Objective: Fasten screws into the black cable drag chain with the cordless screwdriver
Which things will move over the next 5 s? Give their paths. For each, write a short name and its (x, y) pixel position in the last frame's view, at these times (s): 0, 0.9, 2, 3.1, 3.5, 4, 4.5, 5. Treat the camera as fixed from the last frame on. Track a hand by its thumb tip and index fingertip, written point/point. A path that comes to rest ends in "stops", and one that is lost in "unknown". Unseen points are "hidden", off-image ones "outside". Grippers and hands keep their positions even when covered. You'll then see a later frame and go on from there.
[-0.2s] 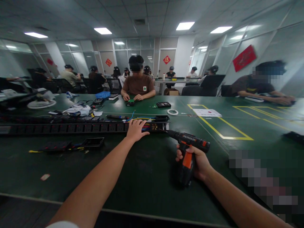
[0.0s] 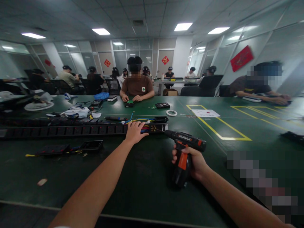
black and orange cordless screwdriver: (185, 149) (180, 138) (180, 143) (174, 143) (176, 143) stops
left hand: (149, 133)/(145, 123) (145, 132)/(140, 122) (138, 126)/(134, 126) (141, 130)/(136, 126) (139, 137)/(136, 126) stops
right hand: (182, 151)/(176, 147) (172, 142)/(169, 137) (173, 147)/(169, 143) (165, 145)/(164, 144) (169, 143)/(165, 143) (169, 144)/(166, 145) stops

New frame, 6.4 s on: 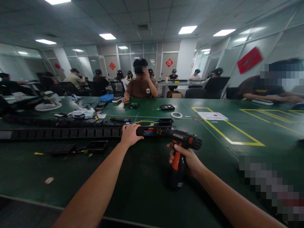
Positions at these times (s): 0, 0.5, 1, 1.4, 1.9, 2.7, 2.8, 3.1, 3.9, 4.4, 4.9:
right hand: (173, 145)/(170, 146) (173, 148)/(171, 148) (173, 148)/(171, 147) (171, 146)/(170, 147) (172, 148)/(169, 146) (174, 147)/(166, 143) (172, 148)/(167, 146) (173, 150)/(172, 148) (176, 151)/(175, 148) stops

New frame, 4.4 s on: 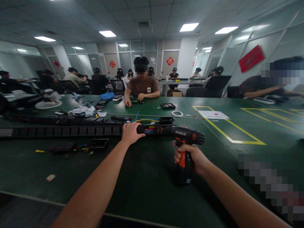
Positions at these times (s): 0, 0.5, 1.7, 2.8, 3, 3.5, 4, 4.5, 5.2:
black and orange cordless screwdriver: (186, 144) (185, 144) (187, 144) (191, 143) stops
long black cable drag chain: (78, 131) (77, 131) (77, 131) (77, 137) stops
right hand: (178, 149)/(176, 146) (177, 149)/(176, 147) (179, 149)/(176, 145) (181, 143)/(177, 144) (180, 144)/(177, 144) (183, 147)/(180, 145) (184, 147)/(180, 144) (184, 147)/(180, 144) (181, 143)/(175, 143)

